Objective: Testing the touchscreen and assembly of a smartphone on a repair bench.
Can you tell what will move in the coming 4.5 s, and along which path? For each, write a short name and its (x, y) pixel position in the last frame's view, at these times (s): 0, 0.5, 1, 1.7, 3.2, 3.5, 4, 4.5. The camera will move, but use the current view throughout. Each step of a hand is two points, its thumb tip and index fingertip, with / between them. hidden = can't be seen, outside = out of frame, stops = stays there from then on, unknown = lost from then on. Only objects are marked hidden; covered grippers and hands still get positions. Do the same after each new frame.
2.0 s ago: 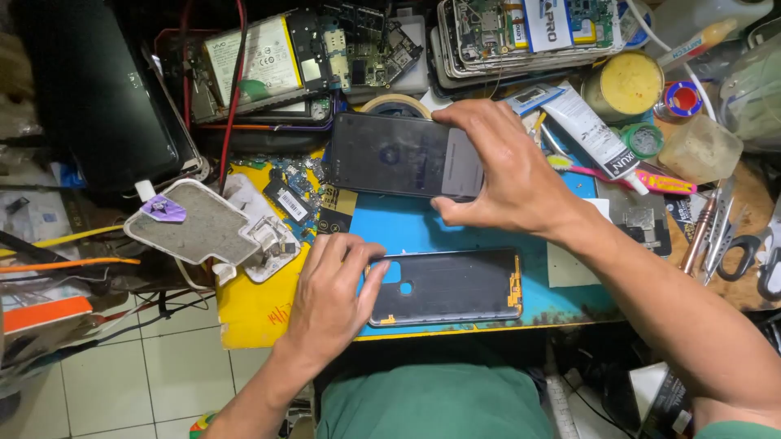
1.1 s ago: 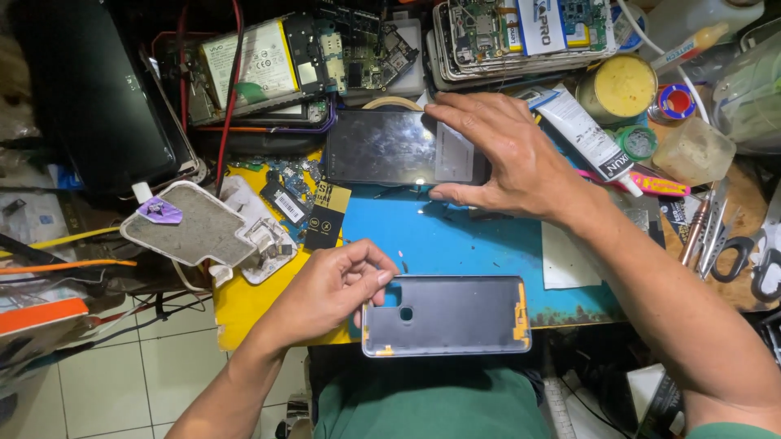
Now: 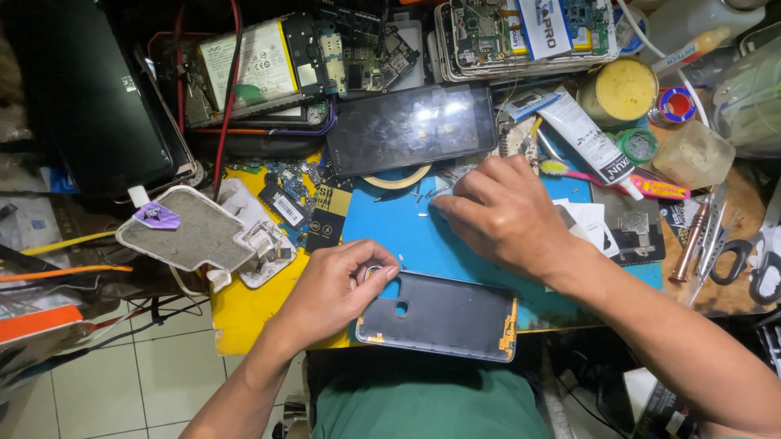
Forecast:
dark phone back cover with pale blue rim: (438, 316) (441, 314) (456, 303) stops
left hand: (391, 271)/(396, 266) (395, 275)/(403, 267) (439, 247)/(447, 241) (436, 251)/(444, 246) (425, 260)/(436, 264) (423, 258)/(433, 264) (416, 261)/(432, 250) (410, 256)/(415, 255)
right hand: (448, 205)/(443, 205) (445, 215)/(449, 212) (449, 251)/(455, 246) (454, 248)/(476, 270) (478, 276)/(485, 284) (476, 275)/(481, 282) (465, 273)/(475, 275) (483, 254)/(485, 244)

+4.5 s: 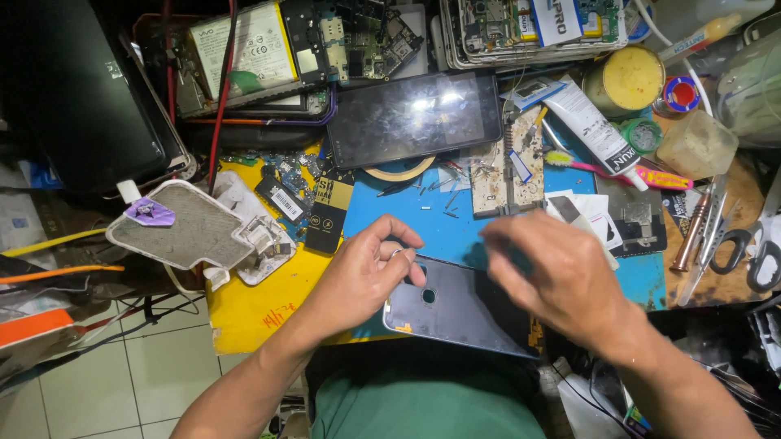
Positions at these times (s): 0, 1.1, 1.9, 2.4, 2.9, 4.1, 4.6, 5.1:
black touchscreen smartphone: (414, 118) (485, 238) (453, 292) (456, 287) (455, 271) (477, 202) (473, 182) (427, 99)
dark phone back cover with pale blue rim: (463, 306) (454, 300) (450, 295) (456, 287) (455, 272) (476, 202) (473, 183) (429, 99)
left hand: (413, 253)/(418, 252) (397, 238)/(407, 258) (419, 251)/(423, 252) (408, 248)/(419, 246) (403, 235)/(414, 228) (434, 179)/(443, 158) (468, 212)/(468, 200) (420, 115)/(439, 103)
right hand: (488, 250)/(490, 240) (507, 297)/(499, 190) (465, 334)/(468, 254) (534, 286)/(519, 254) (491, 317)/(518, 222) (485, 138)/(478, 127) (522, 105)/(514, 93) (487, 154)/(487, 135)

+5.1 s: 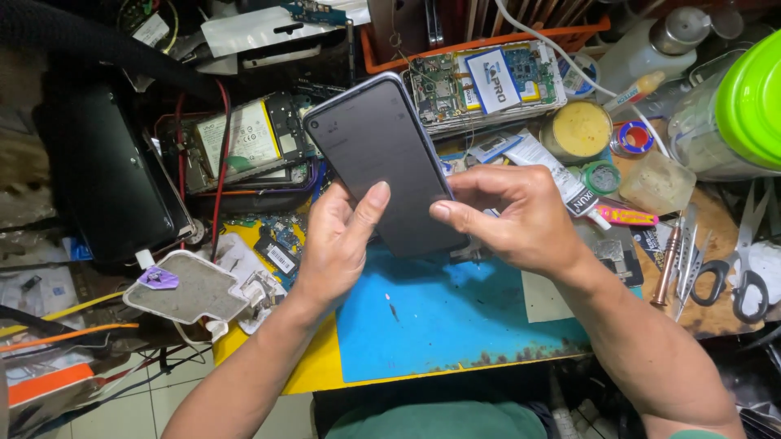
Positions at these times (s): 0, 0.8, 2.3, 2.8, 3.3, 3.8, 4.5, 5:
black touchscreen smartphone: (384, 167) (365, 179) (393, 205) (395, 205) (407, 217) (393, 205) (385, 196) (354, 181)
dark phone back cover with pale blue rim: (387, 167) (367, 179) (397, 205) (399, 205) (414, 217) (396, 205) (389, 196) (356, 180)
left hand: (378, 181)/(397, 169) (394, 211)/(324, 146) (407, 229)/(358, 142) (408, 224)/(365, 144) (410, 225)/(397, 160) (411, 227)/(353, 145) (407, 226)/(336, 143) (390, 205)/(299, 148)
right hand: (442, 208)/(440, 192) (418, 223)/(414, 203) (432, 207)/(436, 213) (430, 212)/(430, 206) (434, 205)/(436, 209) (432, 213)/(434, 212) (431, 210)/(435, 211) (407, 220)/(413, 210)

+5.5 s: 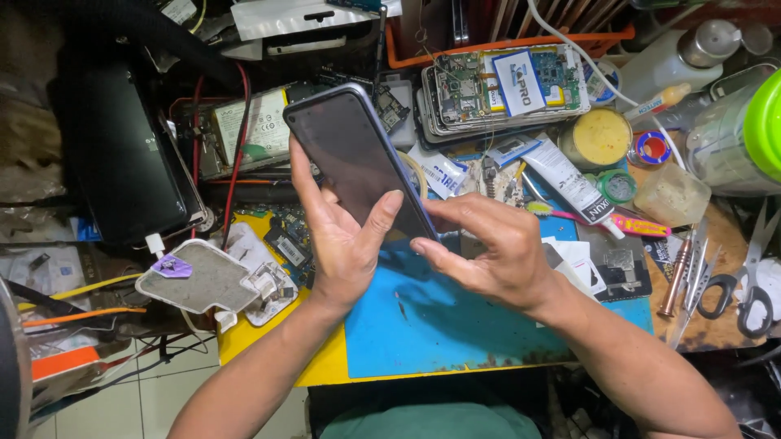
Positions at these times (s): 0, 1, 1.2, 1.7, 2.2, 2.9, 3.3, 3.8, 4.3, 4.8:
black touchscreen smartphone: (361, 167) (384, 179) (391, 183) (399, 191) (399, 191) (405, 192) (412, 199) (416, 202) stops
dark phone back cover with pale blue rim: (364, 167) (386, 179) (393, 183) (402, 191) (402, 191) (407, 192) (415, 199) (419, 202) stops
left hand: (394, 193)/(299, 135) (417, 211)/(327, 149) (433, 224)/(334, 140) (444, 237)/(347, 145) (442, 238)/(347, 145) (445, 238)/(356, 139) (450, 244)/(361, 145) (452, 250)/(361, 148) stops
right hand: (415, 242)/(427, 207) (435, 222)/(444, 231) (445, 218)/(437, 185) (452, 215)/(447, 205) (456, 217)/(448, 204) (460, 215)/(448, 196) (464, 207)/(461, 202) (473, 206)/(473, 208) stops

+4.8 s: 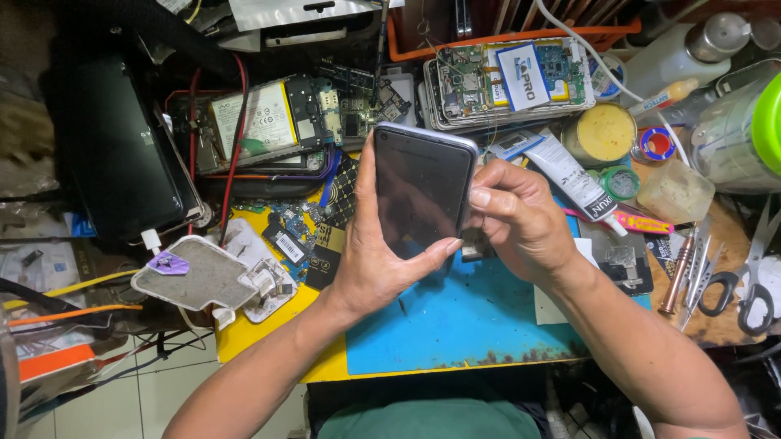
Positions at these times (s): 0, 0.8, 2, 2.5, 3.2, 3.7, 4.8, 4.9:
black touchscreen smartphone: (421, 195) (409, 170) (414, 188) (417, 191) (417, 192) (415, 192) (398, 170) (396, 171)
dark phone back cover with pale blue rim: (423, 195) (410, 170) (416, 188) (419, 191) (419, 192) (418, 192) (399, 169) (398, 171)
left hand: (453, 246)/(364, 141) (387, 204)/(351, 131) (448, 231)/(359, 135) (449, 236)/(355, 138) (448, 236)/(356, 140) (450, 240)/(358, 138) (371, 210)/(334, 128) (370, 212)/(334, 130)
right hand: (474, 197)/(476, 202) (454, 193)/(452, 149) (466, 194)/(456, 192) (468, 200)/(458, 195) (468, 200)/(459, 194) (467, 201)/(460, 196) (418, 248)/(446, 139) (418, 253)/(446, 141)

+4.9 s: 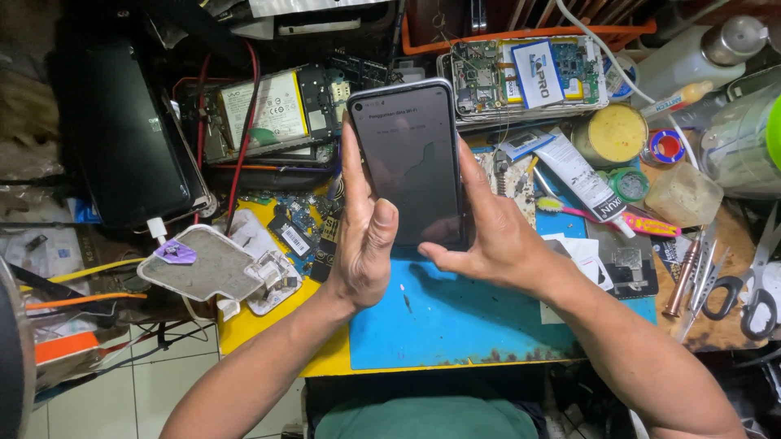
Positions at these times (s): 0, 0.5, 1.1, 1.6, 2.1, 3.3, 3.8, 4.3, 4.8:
black touchscreen smartphone: (409, 168) (415, 174) (421, 186) (424, 186) (425, 187) (429, 189) (392, 173) (425, 191) (444, 203)
dark phone back cover with pale blue rim: (410, 168) (418, 174) (423, 186) (427, 187) (427, 187) (431, 189) (394, 173) (427, 191) (446, 204)
left hand: (386, 208)/(348, 124) (435, 214)/(361, 121) (461, 232)/(363, 128) (461, 234)/(368, 126) (460, 236)/(368, 127) (461, 240)/(376, 130) (428, 200)/(338, 118) (456, 226)/(375, 125) (478, 254)/(400, 137)
right hand: (426, 251)/(459, 139) (462, 203)/(451, 157) (471, 200)/(461, 195) (474, 202)/(463, 199) (472, 202)/(459, 198) (478, 191)/(461, 203) (453, 244)/(435, 191) (472, 220)/(470, 164) (494, 198)/(499, 133)

